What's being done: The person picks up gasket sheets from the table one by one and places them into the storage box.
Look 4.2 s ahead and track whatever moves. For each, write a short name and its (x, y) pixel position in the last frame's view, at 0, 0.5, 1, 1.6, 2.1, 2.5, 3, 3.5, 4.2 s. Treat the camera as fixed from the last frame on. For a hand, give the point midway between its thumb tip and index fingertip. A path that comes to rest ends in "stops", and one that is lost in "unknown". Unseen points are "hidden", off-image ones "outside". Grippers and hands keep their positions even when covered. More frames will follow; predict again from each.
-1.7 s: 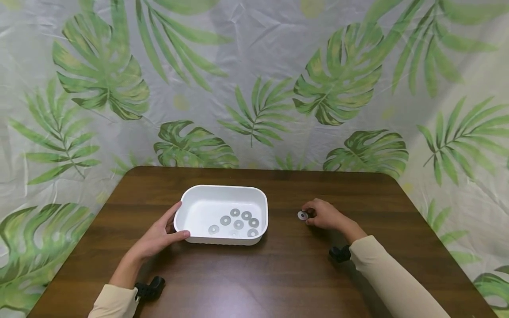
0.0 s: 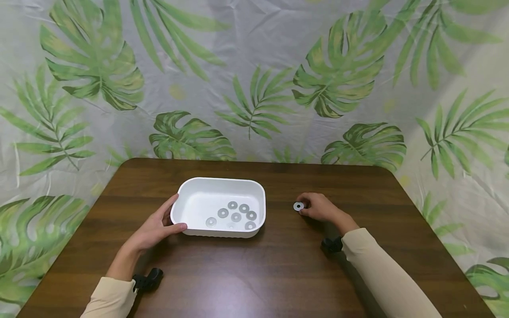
round silver metal gasket: (298, 206) (296, 197) (285, 182) (257, 170) (235, 172) (217, 182) (208, 185) (208, 185) (213, 205)
right hand: (301, 206) (298, 197) (288, 183) (259, 172) (238, 173) (219, 183) (211, 187) (211, 184) (235, 187)

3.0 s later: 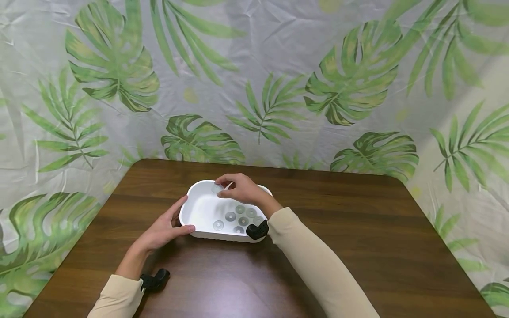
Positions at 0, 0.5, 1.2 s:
round silver metal gasket: (217, 188) (217, 187) (221, 207)
right hand: (221, 190) (220, 187) (245, 191)

